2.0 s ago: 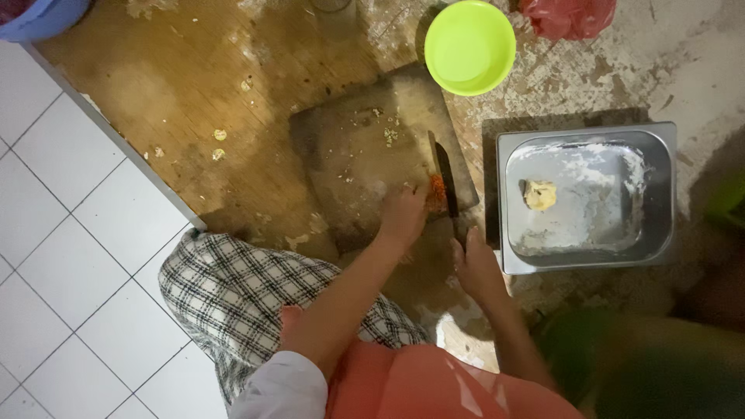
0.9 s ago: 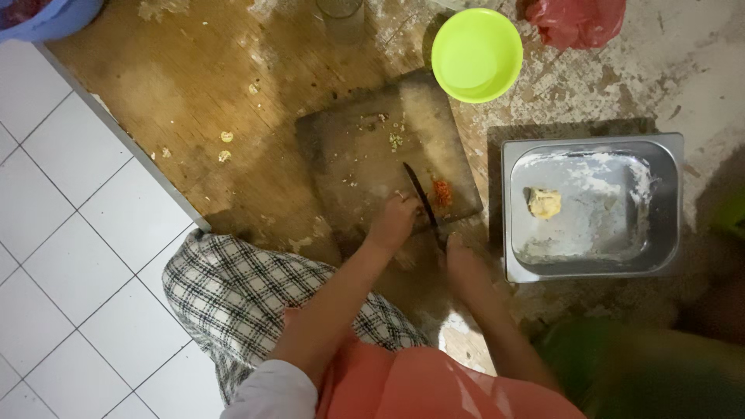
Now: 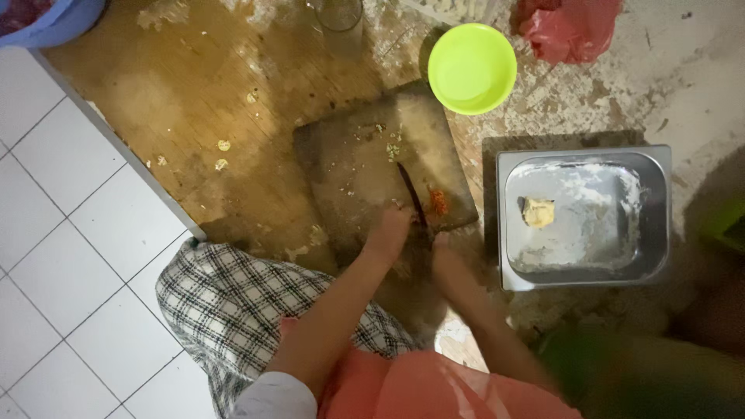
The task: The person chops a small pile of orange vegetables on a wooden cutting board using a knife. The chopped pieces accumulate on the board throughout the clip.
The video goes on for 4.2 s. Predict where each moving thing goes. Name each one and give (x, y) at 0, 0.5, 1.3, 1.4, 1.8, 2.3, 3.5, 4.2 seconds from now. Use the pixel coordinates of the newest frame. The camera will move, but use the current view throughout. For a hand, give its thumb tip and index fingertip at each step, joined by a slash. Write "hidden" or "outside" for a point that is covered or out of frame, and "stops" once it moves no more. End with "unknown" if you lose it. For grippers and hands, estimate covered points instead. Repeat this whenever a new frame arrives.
black-bladed kitchen knife: (419, 211) (417, 210) (414, 208) (416, 211) (419, 205) (426, 209) (438, 211) (433, 208)
pile of chopped orange vegetables: (438, 203) (438, 203) (438, 203) (438, 203) (438, 203) (438, 203) (423, 207) (422, 207)
left hand: (398, 224)/(405, 219) (399, 220)/(406, 216) (399, 224)/(401, 217) (401, 221)/(402, 212) (403, 219)/(406, 206) (404, 216)/(410, 200) (400, 227)/(410, 214) (406, 223)/(407, 217)
right hand: (440, 248)/(437, 257) (436, 244)/(434, 250) (434, 240)/(429, 246) (440, 242)/(434, 249) (430, 244)/(442, 234) (433, 245)/(448, 244) (431, 251)/(447, 245) (436, 244)/(450, 239)

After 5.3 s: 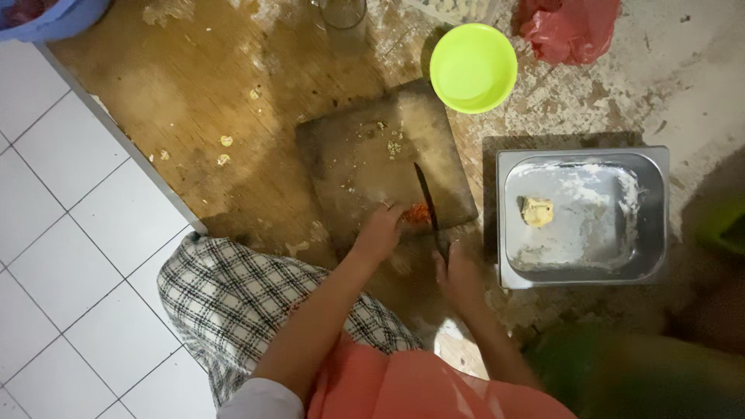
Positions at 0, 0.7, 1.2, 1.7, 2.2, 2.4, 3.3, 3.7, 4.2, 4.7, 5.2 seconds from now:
black-bladed kitchen knife: (432, 214) (423, 209) (425, 208) (417, 210) (422, 210) (417, 217) (418, 212) (415, 213) (412, 211) (410, 215) (406, 213)
left hand: (395, 225)/(406, 208) (397, 223)/(399, 214) (398, 227)/(399, 214) (408, 226)/(407, 217) (393, 217)/(392, 208) (393, 220)/(394, 210) (406, 222)/(404, 210) (405, 217)/(403, 210) (396, 224)/(392, 213) (398, 227)/(399, 216) (395, 224)/(398, 216)
right hand: (436, 254)/(447, 255) (434, 251)/(444, 249) (434, 247)/(445, 239) (429, 260)/(435, 246) (429, 249)/(444, 240) (423, 261)/(433, 255) (425, 250)/(437, 244) (428, 259)/(436, 248) (420, 245)/(423, 258) (419, 249)/(423, 256) (420, 253)/(425, 235)

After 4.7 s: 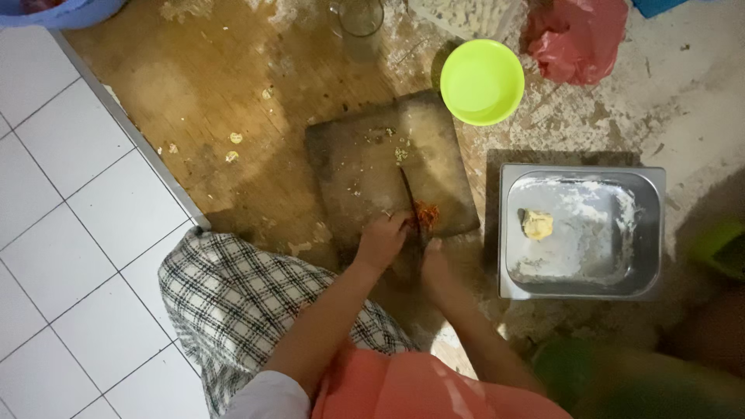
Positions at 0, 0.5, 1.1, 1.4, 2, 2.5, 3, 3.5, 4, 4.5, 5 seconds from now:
black-bladed kitchen knife: (416, 216) (412, 215) (413, 211) (411, 216) (417, 208) (461, 212) (457, 213) (431, 211) (434, 208) (446, 205) (433, 219)
left hand: (406, 228)/(407, 216) (402, 225)/(405, 217) (400, 223)/(403, 217) (400, 223)/(402, 217) (406, 223)/(408, 217) (398, 216)/(398, 205) (390, 219)/(395, 209) (396, 217)/(399, 212) (391, 218)/(397, 207) (407, 197)/(417, 184) (401, 224)/(404, 205)
right hand: (424, 251)/(427, 258) (424, 254)/(430, 237) (427, 253)/(432, 248) (417, 257)/(423, 251) (424, 246)/(435, 247) (454, 252)/(464, 256) (446, 245)/(458, 254) (429, 246)/(446, 237) (432, 246)/(450, 235) (444, 248)/(456, 244) (435, 253)/(446, 253)

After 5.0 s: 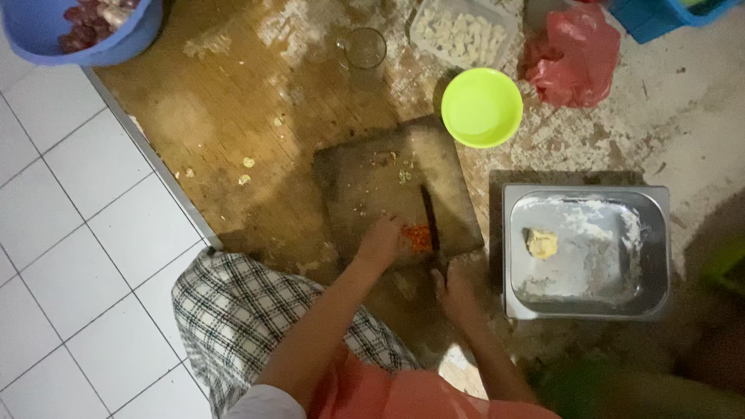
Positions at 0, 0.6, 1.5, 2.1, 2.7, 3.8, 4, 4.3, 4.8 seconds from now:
black-bladed kitchen knife: (433, 237) (411, 241) (436, 228) (444, 234) (431, 237) (415, 231) (414, 232) (412, 238) (410, 240)
left hand: (401, 242)/(403, 224) (379, 227)/(380, 219) (391, 239)/(394, 230) (415, 249)/(426, 227) (400, 234)/(401, 227) (402, 238)/(406, 229) (404, 241)/(403, 234) (406, 240)/(403, 232) (401, 240)/(399, 237)
right hand: (436, 271)/(447, 271) (415, 275)/(427, 269) (439, 269)/(449, 273) (445, 270)/(455, 264) (434, 275)/(444, 275) (421, 267)/(435, 263) (427, 278)/(438, 268) (421, 274)/(426, 277) (417, 275)/(422, 275)

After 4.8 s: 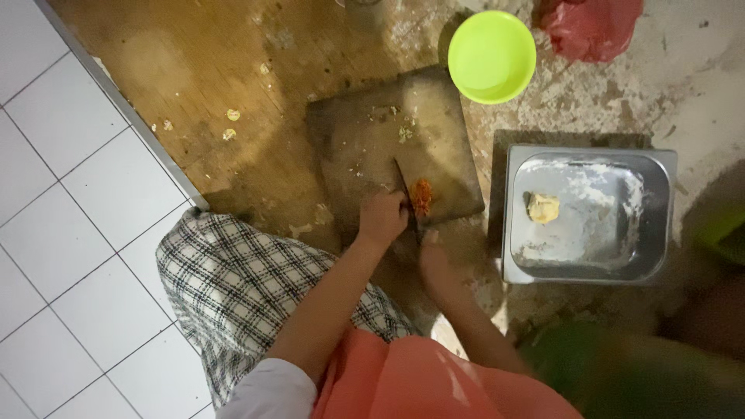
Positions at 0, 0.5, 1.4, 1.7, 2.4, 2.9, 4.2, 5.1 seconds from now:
black-bladed kitchen knife: (411, 207) (409, 204) (441, 193) (449, 196) (444, 196) (434, 195) (430, 202) (417, 212)
left hand: (403, 207)/(402, 204) (401, 204)/(401, 201) (398, 201)/(407, 187) (419, 202)/(429, 191) (418, 184)/(415, 172) (420, 182)/(420, 181) (394, 203)/(405, 184) (387, 197)/(394, 185)
right hand: (417, 243)/(421, 243) (409, 242)/(415, 241) (443, 226)/(459, 225) (451, 236)/(466, 235) (442, 230)/(459, 219) (437, 236)/(439, 241) (431, 241)/(442, 233) (423, 252)/(436, 236)

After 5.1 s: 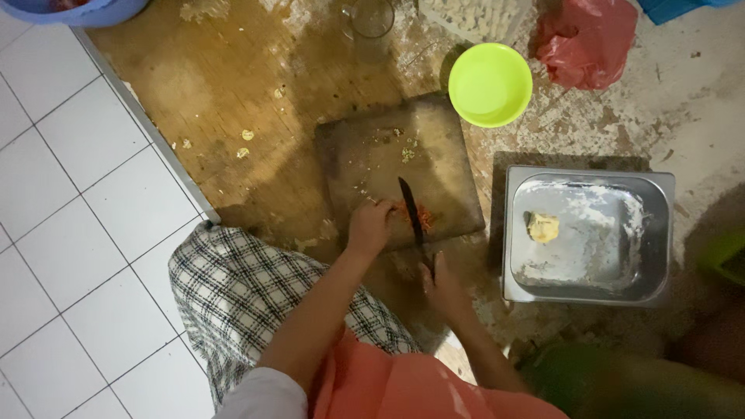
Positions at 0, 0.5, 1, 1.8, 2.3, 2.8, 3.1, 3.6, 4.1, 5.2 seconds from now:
black-bladed kitchen knife: (418, 230) (424, 228) (426, 225) (425, 225) (413, 228) (412, 229) (412, 223) (404, 224) stops
left hand: (388, 215)/(396, 203) (393, 215)/(392, 206) (401, 217)/(401, 209) (398, 218)/(400, 204) (386, 217)/(390, 209) (390, 219)/(393, 211) (391, 222)/(394, 215) stops
right hand: (424, 269)/(437, 254) (427, 265)/(445, 250) (430, 263)/(439, 255) (431, 269)/(436, 265) (420, 269)/(436, 257) (420, 266)/(427, 259) (419, 263)/(431, 260) (415, 261)/(424, 253) (425, 270)/(430, 257) (417, 263)/(423, 250)

